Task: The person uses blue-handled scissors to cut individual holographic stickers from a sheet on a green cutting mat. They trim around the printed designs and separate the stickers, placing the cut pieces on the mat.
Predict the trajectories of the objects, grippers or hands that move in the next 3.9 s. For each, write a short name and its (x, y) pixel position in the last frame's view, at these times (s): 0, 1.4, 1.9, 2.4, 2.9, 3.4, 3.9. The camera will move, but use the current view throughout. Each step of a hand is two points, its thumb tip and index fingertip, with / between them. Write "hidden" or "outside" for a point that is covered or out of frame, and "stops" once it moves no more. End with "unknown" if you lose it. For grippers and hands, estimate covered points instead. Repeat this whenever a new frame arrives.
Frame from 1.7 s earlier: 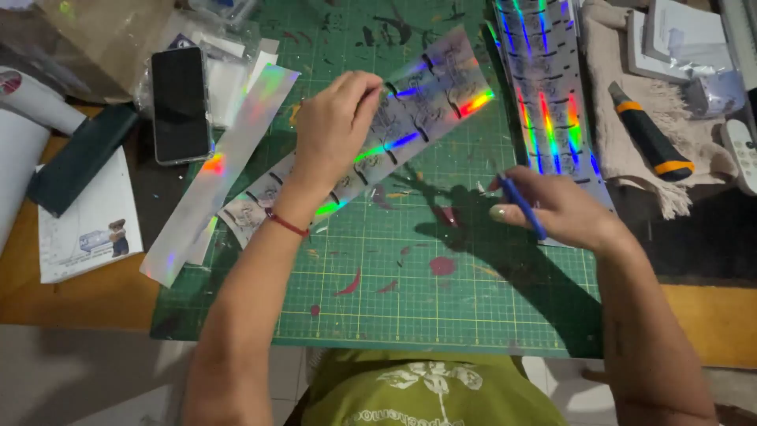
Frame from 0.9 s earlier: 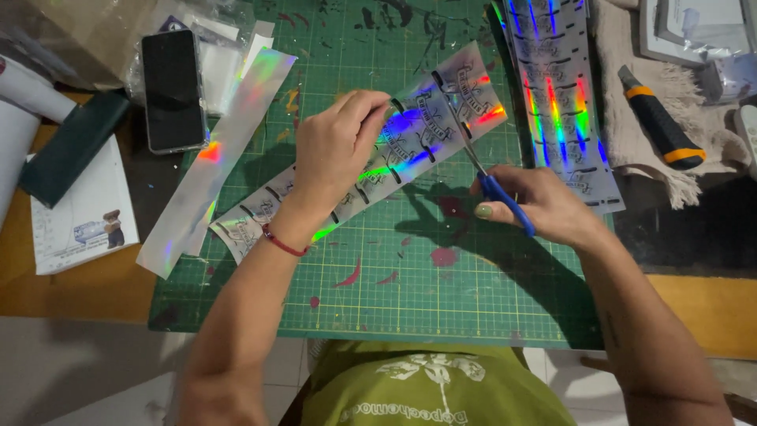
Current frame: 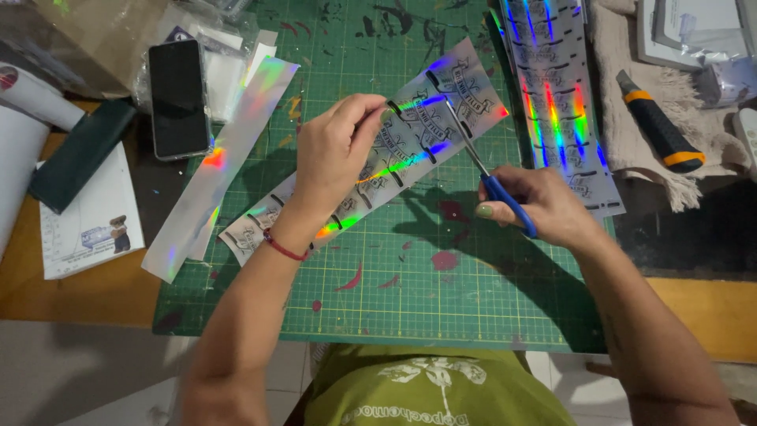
holographic sticker sheet: (371, 159) (373, 187) (374, 184) (375, 191) (376, 191) (377, 189) (372, 204)
left hand: (379, 111)/(386, 108) (399, 133)/(401, 141) (398, 131)/(399, 141) (401, 139)/(403, 148) (405, 140)/(409, 154) (407, 142)/(409, 153) (412, 151)/(414, 163)

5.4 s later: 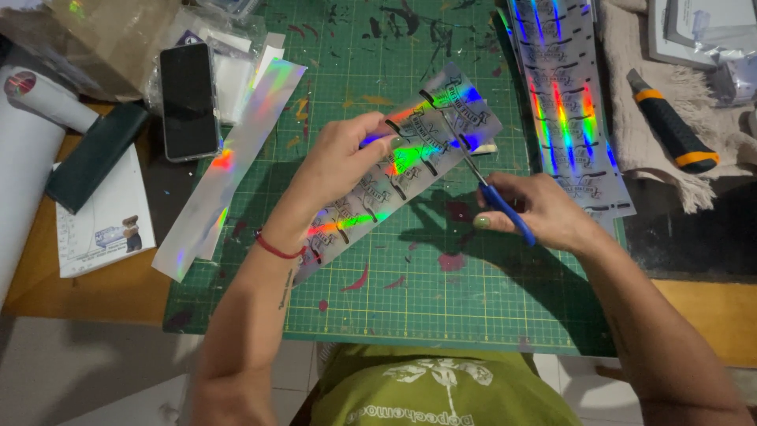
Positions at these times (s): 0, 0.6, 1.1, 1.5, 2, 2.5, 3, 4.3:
holographic sticker sheet: (388, 173) (386, 172) (387, 169) (392, 202) (391, 200) (383, 226) (383, 227) (376, 142)
left hand: (392, 148)/(390, 150) (390, 144)/(381, 156) (390, 142)/(384, 157) (406, 155)/(393, 176) (406, 154)/(395, 175) (414, 160)/(415, 177) (420, 166)/(407, 185) (365, 115)/(370, 109)

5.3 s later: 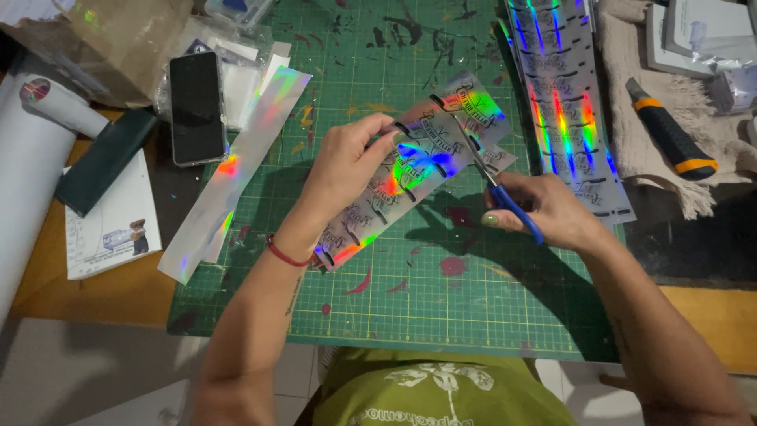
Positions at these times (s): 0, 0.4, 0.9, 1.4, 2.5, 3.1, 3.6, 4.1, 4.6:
holographic sticker sheet: (405, 168) (404, 168) (403, 168) (422, 198) (418, 195) (411, 213) (398, 191) (395, 141) (418, 151)
left hand: (396, 142)/(400, 133) (393, 139)/(398, 137) (388, 143)/(393, 143) (412, 162)/(419, 164) (410, 162)/(420, 165) (421, 177)/(426, 177) (388, 162)/(395, 163) (368, 123)/(376, 115) (388, 124)/(398, 121)
right hand: (485, 219)/(494, 214) (485, 221)/(496, 217) (491, 223)/(499, 218) (486, 225)/(495, 215) (489, 226)/(498, 219) (485, 208)/(495, 211) (494, 201)/(499, 203) (493, 199)/(495, 199) (479, 222)/(486, 209)

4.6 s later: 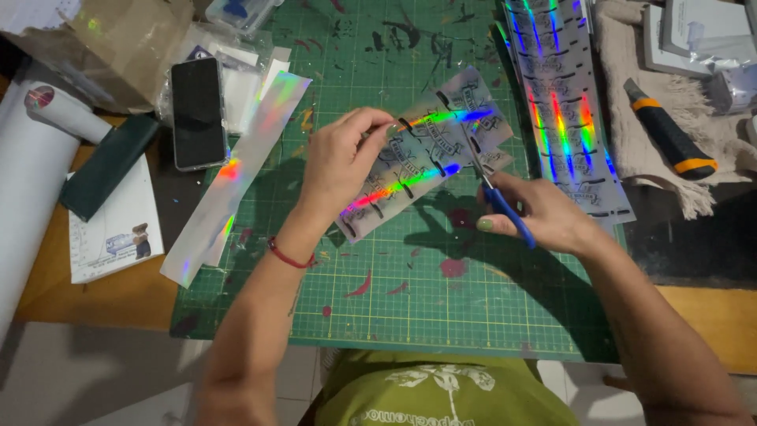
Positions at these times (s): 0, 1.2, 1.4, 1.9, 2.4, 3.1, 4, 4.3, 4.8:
blue-handled scissors: (490, 188) (495, 185) (496, 185) (498, 188) (497, 185) (492, 190) (503, 172) (494, 181) (491, 183)
holographic sticker sheet: (416, 153) (415, 153) (415, 151) (421, 193) (423, 187) (407, 209) (409, 156) (401, 118) (430, 141)
left hand: (387, 127)/(396, 123) (383, 129)/(392, 123) (383, 129)/(396, 126) (406, 156)/(416, 159) (407, 152)/(414, 158) (407, 163)/(416, 175) (369, 151)/(378, 152) (353, 120)/(363, 121) (384, 143)/(394, 137)
right hand: (478, 223)/(485, 210) (486, 221)/(496, 217) (489, 221)/(499, 215) (480, 213)/(490, 211) (485, 214)/(492, 213) (481, 222)/(493, 220) (493, 200)/(500, 201) (480, 216)/(486, 204) (475, 216)/(484, 209)

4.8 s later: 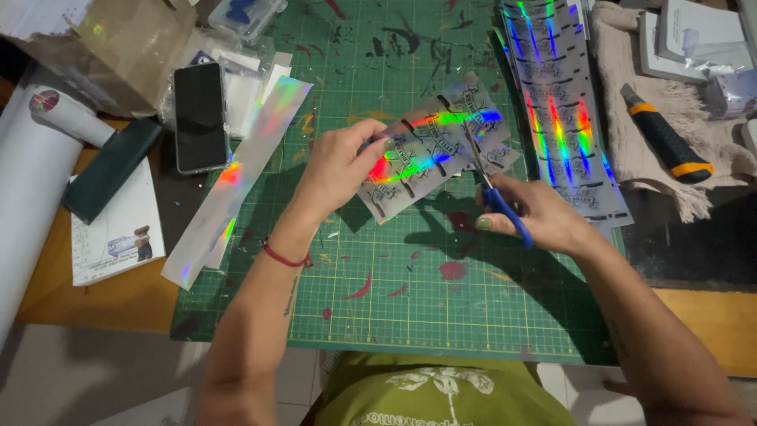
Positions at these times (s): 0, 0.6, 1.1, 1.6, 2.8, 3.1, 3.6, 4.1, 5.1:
blue-handled scissors: (490, 187) (492, 184) (493, 186) (490, 193) (488, 191) (488, 186) (500, 173) (483, 191) (489, 185)
holographic sticker sheet: (429, 146) (428, 144) (424, 144) (433, 182) (419, 201) (420, 197) (417, 160) (431, 125) (440, 132)
left hand: (385, 147)/(394, 142) (382, 146)/(390, 140) (379, 145)/(390, 140) (400, 167)/(409, 172) (410, 177)/(416, 188) (407, 177)/(413, 182) (384, 164)/(385, 157) (384, 137)/(388, 127) (396, 147)/(398, 146)
right hand: (474, 219)/(484, 213) (481, 217)/(490, 215) (485, 218)/(493, 215) (481, 223)/(489, 219) (479, 223)/(488, 218) (481, 218)/(489, 214) (489, 199)/(497, 202) (469, 224)/(480, 212) (476, 217)/(485, 216)

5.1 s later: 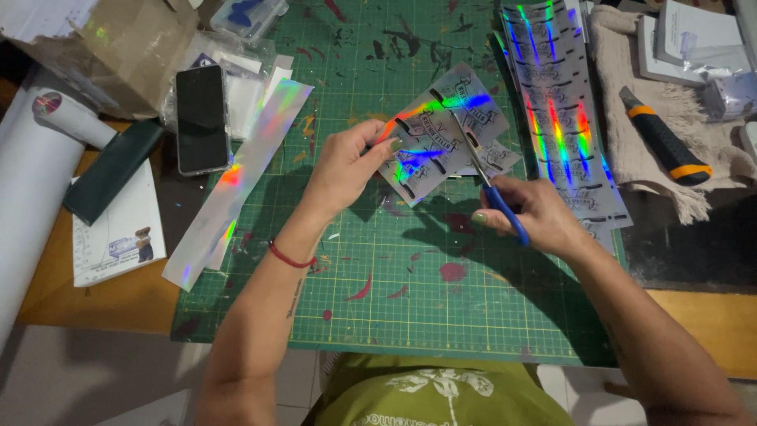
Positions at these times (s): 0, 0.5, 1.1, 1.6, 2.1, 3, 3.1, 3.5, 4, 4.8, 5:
blue-handled scissors: (488, 187) (488, 190) (484, 195) (486, 194) (485, 193) (491, 179) (491, 178) (477, 193) stops
holographic sticker sheet: (440, 134) (433, 137) (444, 170) (445, 170) (441, 171) (437, 175) (433, 170) (423, 122) (435, 137) stops
left hand: (396, 149)/(398, 148) (392, 148)/(396, 145) (399, 164)/(406, 171) (411, 163)/(418, 174) (415, 164)/(414, 181) (406, 166)/(407, 164) (400, 161)/(402, 159) (375, 131)/(382, 127) (396, 140)/(400, 141) (392, 136)/(398, 137) (392, 135)/(397, 136)

